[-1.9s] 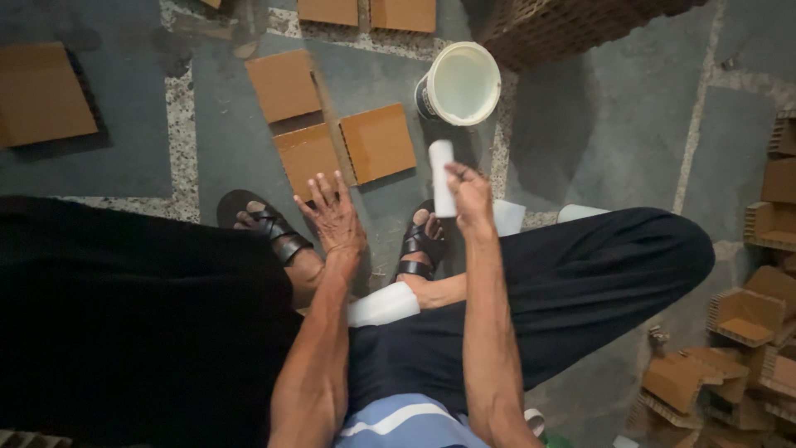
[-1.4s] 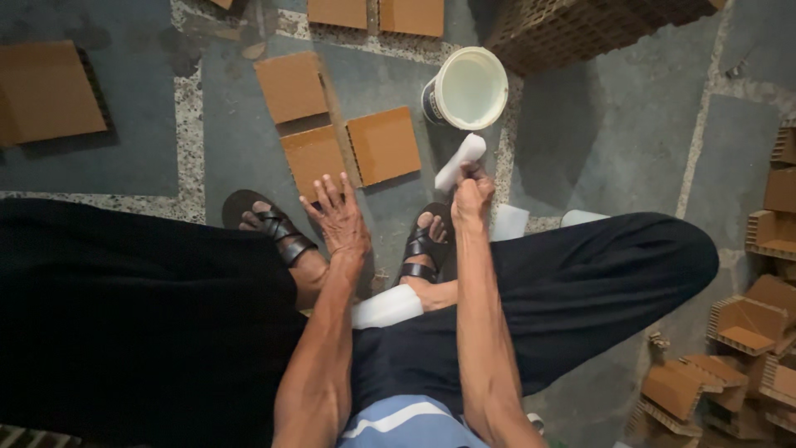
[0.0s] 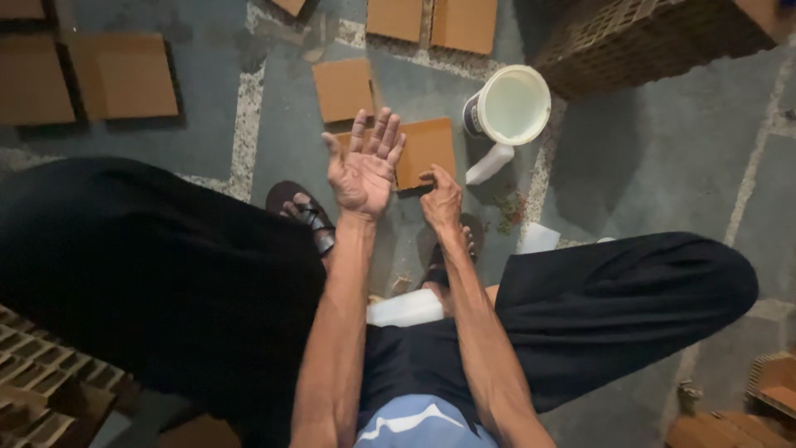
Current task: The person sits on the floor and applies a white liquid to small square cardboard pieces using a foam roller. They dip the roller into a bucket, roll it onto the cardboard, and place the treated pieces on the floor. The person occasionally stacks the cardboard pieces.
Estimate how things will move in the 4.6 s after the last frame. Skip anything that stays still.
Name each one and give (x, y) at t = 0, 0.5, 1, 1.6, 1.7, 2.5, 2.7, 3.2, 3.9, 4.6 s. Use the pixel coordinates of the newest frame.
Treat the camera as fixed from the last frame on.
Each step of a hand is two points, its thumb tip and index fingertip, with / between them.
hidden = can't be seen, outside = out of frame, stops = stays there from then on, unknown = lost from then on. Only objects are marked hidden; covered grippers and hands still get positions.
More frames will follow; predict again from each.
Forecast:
three-panel honeycomb cardboard piece: (371, 124) (371, 124) (371, 124) (371, 124) (371, 124) (361, 131) (296, 102) (246, 89) stops
three-panel honeycomb cardboard piece: (448, 20) (448, 20) (448, 20) (448, 20) (448, 20) (448, 20) (448, 20) outside outside (426, 21)
left hand: (326, 137)/(365, 111) (295, 196)/(345, 90) (250, 195)/(182, 135) (248, 202)/(193, 148) (242, 201)/(181, 144) (388, 221)/(371, 195) (386, 236)/(369, 221) (417, 242)/(392, 202) (421, 221)/(394, 193) (391, 131)/(370, 102)
right hand: (433, 192)/(427, 172) (431, 183)/(426, 171) (426, 178)/(423, 171) (425, 179)/(424, 172) (424, 178)/(424, 170) (419, 168)/(430, 152) (374, 167)/(372, 148) (459, 15)/outside (441, 3)/(451, 11) (472, 135)/(404, 133)

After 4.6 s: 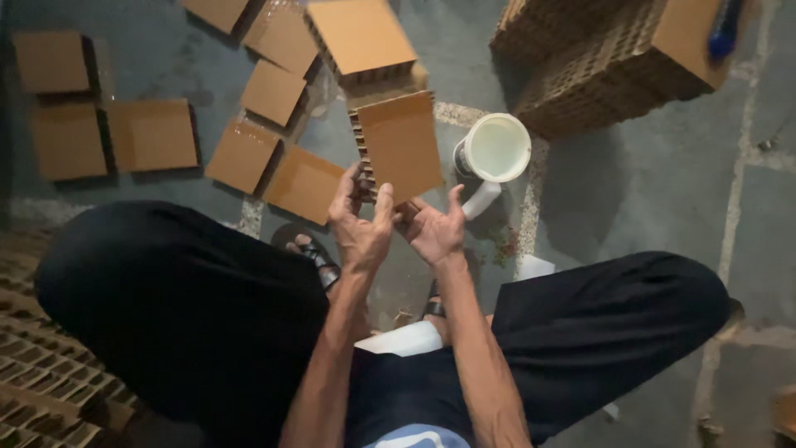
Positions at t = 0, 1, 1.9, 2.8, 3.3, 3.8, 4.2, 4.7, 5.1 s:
three-panel honeycomb cardboard piece: (388, 118) (393, 212) (387, 211) (392, 205) (394, 205) (393, 216) (398, 218) (403, 218) (404, 219)
left hand: (386, 188)/(367, 164) (385, 253)/(364, 250) (382, 256)/(366, 252) (372, 160)/(369, 143) (386, 186)/(386, 179) (387, 196)/(397, 188) (396, 211)/(408, 188) (403, 214)/(413, 193) (406, 214)/(412, 195)
right hand: (463, 183)/(402, 185) (430, 227)/(445, 212) (409, 230)/(428, 232) (414, 224)/(417, 224) (416, 222)/(418, 220) (414, 223)/(418, 226) (412, 231)/(417, 225) (413, 226)/(418, 222) (412, 223)/(418, 220)

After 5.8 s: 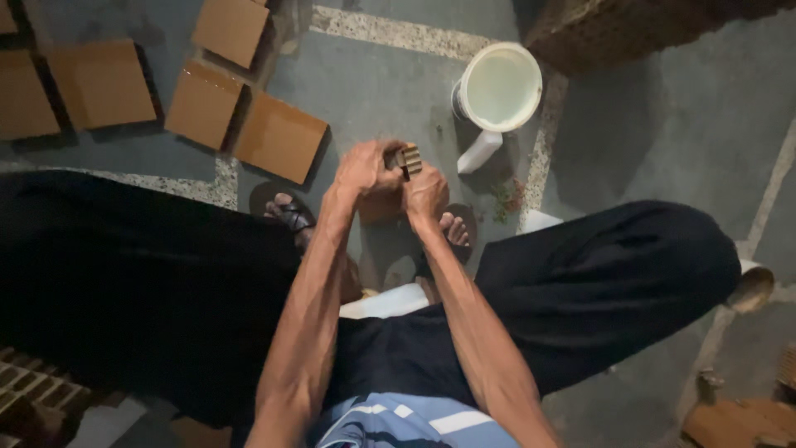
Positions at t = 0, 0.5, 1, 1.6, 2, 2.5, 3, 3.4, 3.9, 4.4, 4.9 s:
three-panel honeycomb cardboard piece: (394, 178) (396, 185) (398, 183) (396, 179) (384, 170) (388, 183) (361, 214) stops
thin rubber band: hidden hidden hidden hidden hidden (453, 161) (436, 218) (430, 216) (423, 211) (408, 210) (420, 220)
left hand: (399, 171)/(405, 145) (410, 175)/(401, 148) (409, 174)/(400, 148) (412, 172)/(407, 147) (409, 171)/(406, 147) (411, 169)/(407, 145) (410, 175)/(404, 135) (421, 214)/(427, 203) (408, 200)/(415, 202) (392, 188)/(397, 197) (405, 207)/(391, 205)
right hand: (402, 166)/(411, 170) (411, 169)/(410, 168) (412, 170)/(412, 170) (441, 155)/(446, 140) (435, 136)/(441, 130) (454, 149)/(452, 150) (440, 204)/(435, 203) (434, 210)/(429, 207) (431, 206)/(425, 207) (433, 210)/(421, 218) (454, 203)/(450, 202)

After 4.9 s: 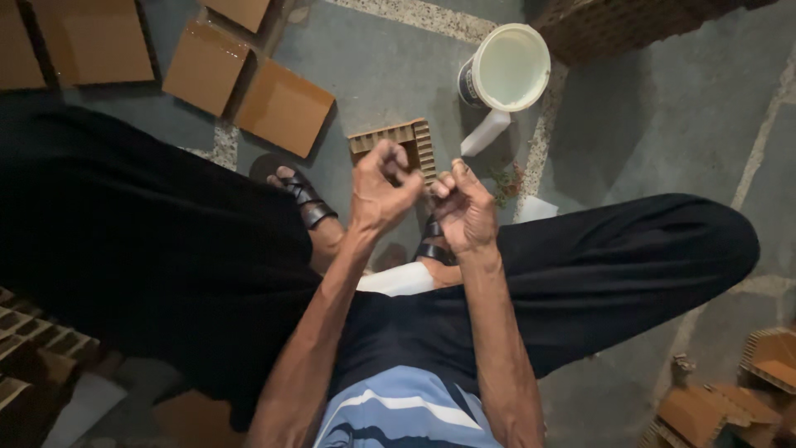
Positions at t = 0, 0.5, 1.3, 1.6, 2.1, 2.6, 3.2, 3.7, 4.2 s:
three-panel honeycomb cardboard piece: (399, 148) (399, 148) (388, 161) (388, 158) (387, 161) (407, 143) (407, 152) (386, 137) (430, 146)
thin rubber band: (430, 185) (397, 175) (404, 174) (401, 173) (401, 174) hidden hidden hidden hidden
left hand: (416, 171)/(403, 168) (345, 149)/(358, 127) (359, 157)/(355, 130) (349, 148)/(349, 133) (345, 142)/(340, 152) (436, 161)/(400, 93) (430, 167)/(402, 106) (443, 167)/(406, 134) (399, 142)/(382, 135)
right hand: (464, 170)/(459, 169) (437, 181)/(453, 127) (424, 189)/(427, 129) (422, 188)/(424, 131) (424, 188)/(430, 132) (435, 188)/(441, 146) (416, 197)/(433, 178) (405, 176)/(412, 188) (400, 212)/(424, 172)

